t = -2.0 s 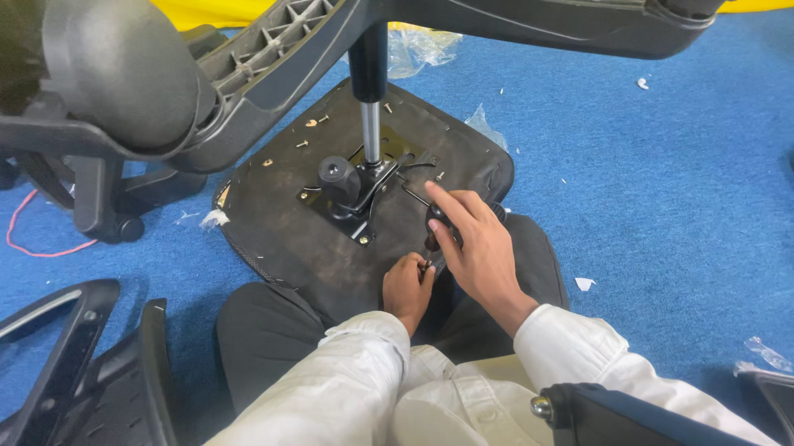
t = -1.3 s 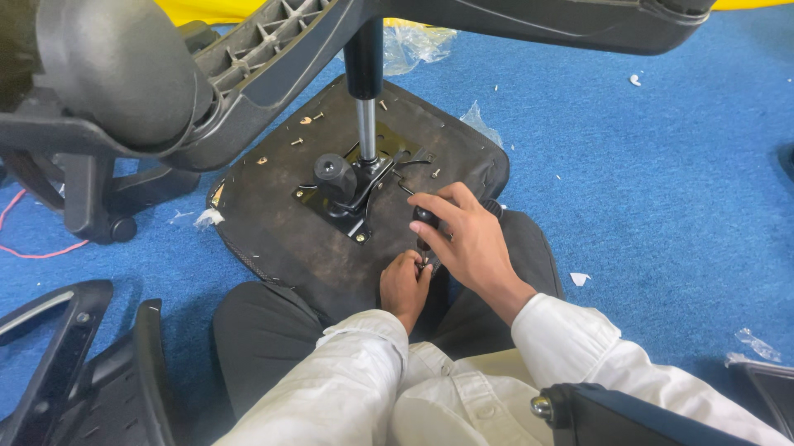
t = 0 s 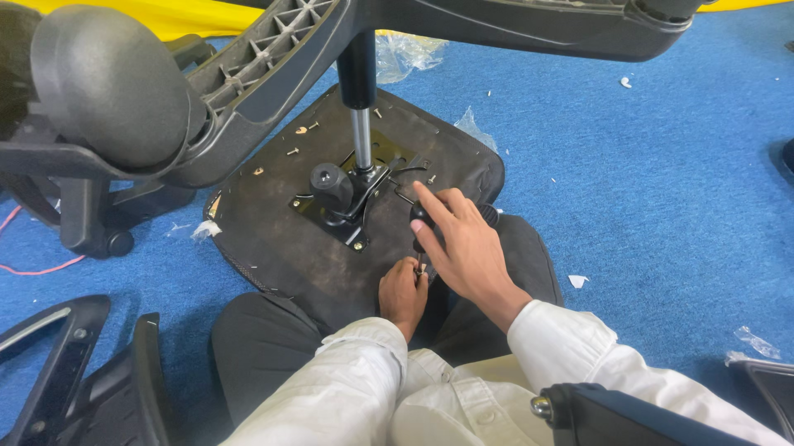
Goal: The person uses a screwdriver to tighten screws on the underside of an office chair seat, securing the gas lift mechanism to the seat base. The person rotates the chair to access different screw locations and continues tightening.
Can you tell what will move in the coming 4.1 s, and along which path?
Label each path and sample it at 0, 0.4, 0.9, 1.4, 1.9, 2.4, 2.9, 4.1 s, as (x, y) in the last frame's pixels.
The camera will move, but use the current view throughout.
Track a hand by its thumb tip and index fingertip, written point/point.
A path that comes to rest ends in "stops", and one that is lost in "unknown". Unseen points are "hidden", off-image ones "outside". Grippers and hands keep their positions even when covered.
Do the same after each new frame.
right hand: (419, 227)/(420, 185) (420, 226)/(420, 186) (419, 225)/(412, 189) (421, 230)/(413, 200) (417, 234)/(416, 184) (409, 245)/(396, 204) (406, 243)/(400, 195) (409, 233)/(404, 198)

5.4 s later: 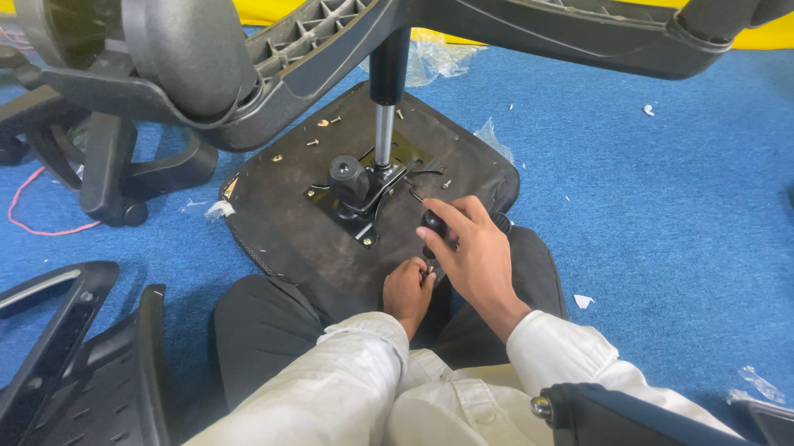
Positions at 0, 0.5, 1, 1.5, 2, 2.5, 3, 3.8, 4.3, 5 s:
right hand: (421, 233)/(429, 204) (430, 227)/(439, 201) (434, 225)/(445, 201) (437, 222)/(441, 191) (424, 227)/(442, 190) (429, 226)/(422, 183) (430, 236)/(425, 192) (420, 241)/(422, 195) (424, 230)/(457, 210) (433, 240)/(427, 199)

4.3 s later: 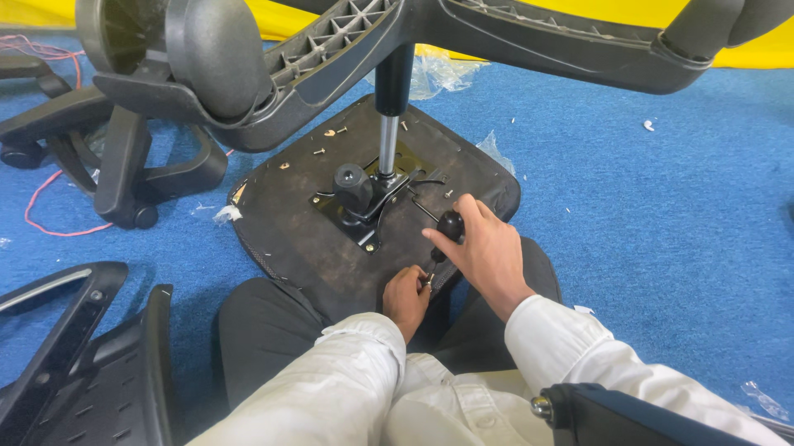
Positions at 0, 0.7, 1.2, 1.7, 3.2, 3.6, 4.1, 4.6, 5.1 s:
black-handled screwdriver: (443, 243) (440, 242) (440, 242) (435, 241) (438, 245) (435, 244) (427, 245) (455, 238) (496, 243)
left hand: (428, 287)/(423, 279) (432, 284)/(426, 278) (431, 283)/(423, 279) (430, 287)/(423, 279) (425, 281)/(422, 278) (424, 285)/(423, 279) (425, 286)/(423, 281) (432, 298)/(425, 277) (426, 328)/(409, 258)
right hand: (428, 234)/(460, 215) (436, 245)/(432, 204) (432, 231)/(449, 194) (423, 234)/(433, 199) (433, 250)/(435, 212) (421, 245)/(437, 210) (423, 251)/(409, 201) (448, 231)/(463, 195) (525, 198)/(528, 214)

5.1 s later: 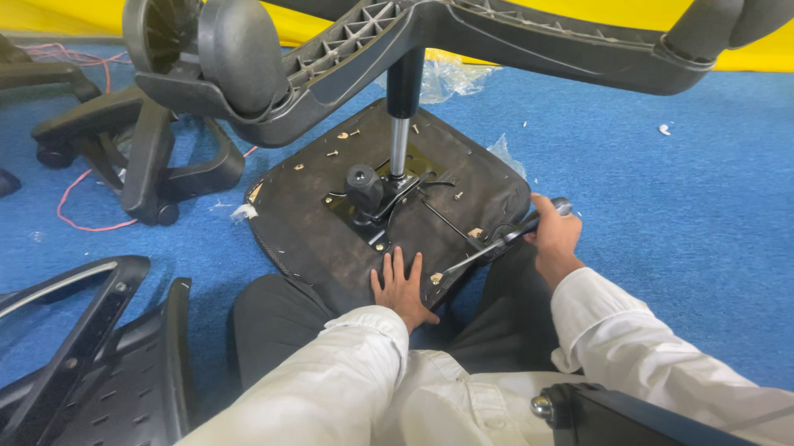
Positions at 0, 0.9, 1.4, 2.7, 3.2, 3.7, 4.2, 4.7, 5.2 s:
black-handled screwdriver: (506, 240) (485, 218) (491, 215) (522, 206) (523, 220) (525, 217) (522, 221) (524, 222) (521, 229)
black office chair seat with gas lift and wheeled base: (387, 206) (387, 199) (390, 198) (388, 182) (397, 185) stops
left hand: (436, 324)/(418, 255) (426, 320)/(416, 249) (424, 322)/(416, 251) (383, 310)/(396, 241) (346, 308)/(378, 239) (413, 286)/(381, 224) stops
right hand: (535, 194)/(539, 211) (504, 220)/(504, 191) (515, 227)/(507, 197) (504, 183)/(513, 192) (504, 222)/(526, 231) (505, 210)/(527, 217) (502, 212)/(526, 219) (503, 209)/(515, 213) (501, 211)/(516, 212)

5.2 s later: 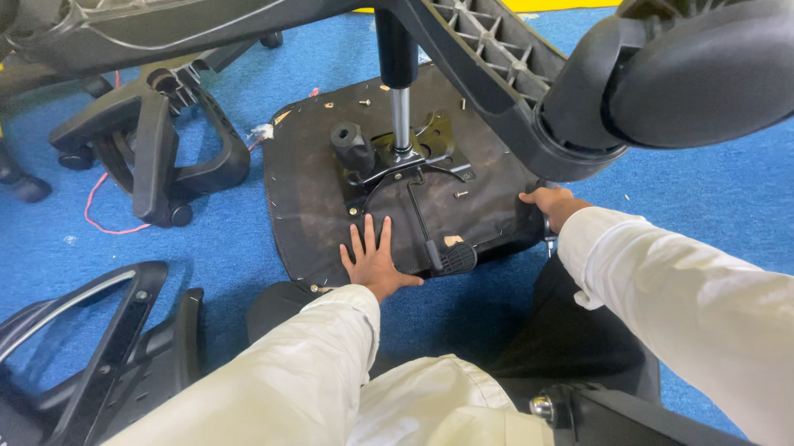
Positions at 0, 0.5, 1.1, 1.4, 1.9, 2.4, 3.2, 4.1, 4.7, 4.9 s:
black-handled screwdriver: (547, 213) (548, 222) (550, 217) (552, 217) (541, 212) (524, 250) (533, 236) (501, 264) (482, 246) (485, 240)
black office chair seat with gas lift and wheeled base: (399, 175) (399, 172) (401, 173) (401, 174) (401, 175) (390, 190) (396, 186) (388, 195) stops
left hand: (423, 286)/(385, 218) (420, 281)/(385, 217) (424, 282)/(388, 217) (421, 287)/(388, 218) (403, 289)/(382, 217) (366, 295)/(360, 225) (373, 256)/(312, 268) (336, 248)/(306, 261) (393, 271)/(360, 248) (397, 274)/(376, 247)
right hand: (524, 195)/(542, 194) (519, 193)/(536, 193) (523, 193)/(553, 185) (524, 194)/(558, 186) (520, 211)/(548, 205) (501, 248)/(530, 247) (508, 227)/(534, 218) (484, 263)/(510, 253) (463, 255)/(473, 248) (464, 248)/(471, 242)

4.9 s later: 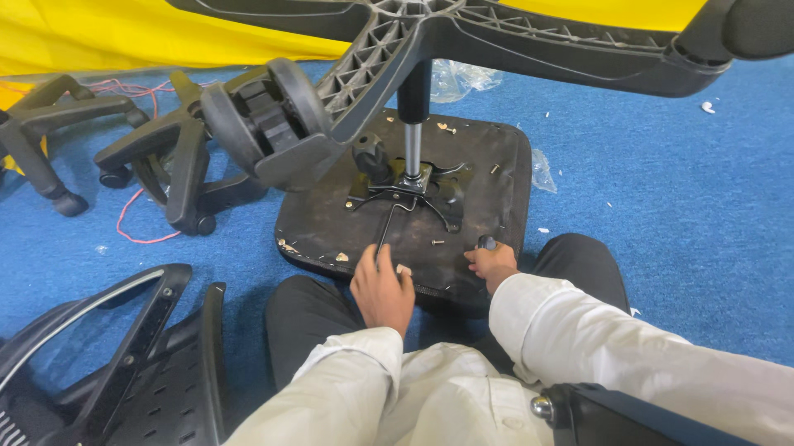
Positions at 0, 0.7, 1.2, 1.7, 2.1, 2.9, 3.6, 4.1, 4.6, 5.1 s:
black-handled screwdriver: (488, 248) (483, 266) (484, 266) (484, 264) (483, 260) (481, 270) (473, 222) (461, 206) (459, 216) (408, 223)
small silver screw: (438, 243) (438, 243) (446, 260) (408, 285) (407, 275) (405, 272) (405, 272) (410, 274) (403, 274) (403, 275)
left hand: (410, 270)/(391, 245) (431, 252)/(427, 244) (443, 259)/(438, 256) (415, 284)/(407, 283) (404, 275)/(399, 270) (405, 272)/(405, 266) (405, 271)/(404, 266) (412, 279)/(408, 269) (407, 271)/(403, 270) (413, 277)/(404, 271)
right hand: (468, 254)/(475, 250) (461, 259)/(468, 254) (461, 258)/(468, 253) (460, 260)/(467, 255) (460, 262)/(468, 257) (459, 267)/(466, 263) (447, 186)/(455, 183) (437, 160)/(444, 156) (433, 173)/(441, 168) (405, 167)/(398, 184)

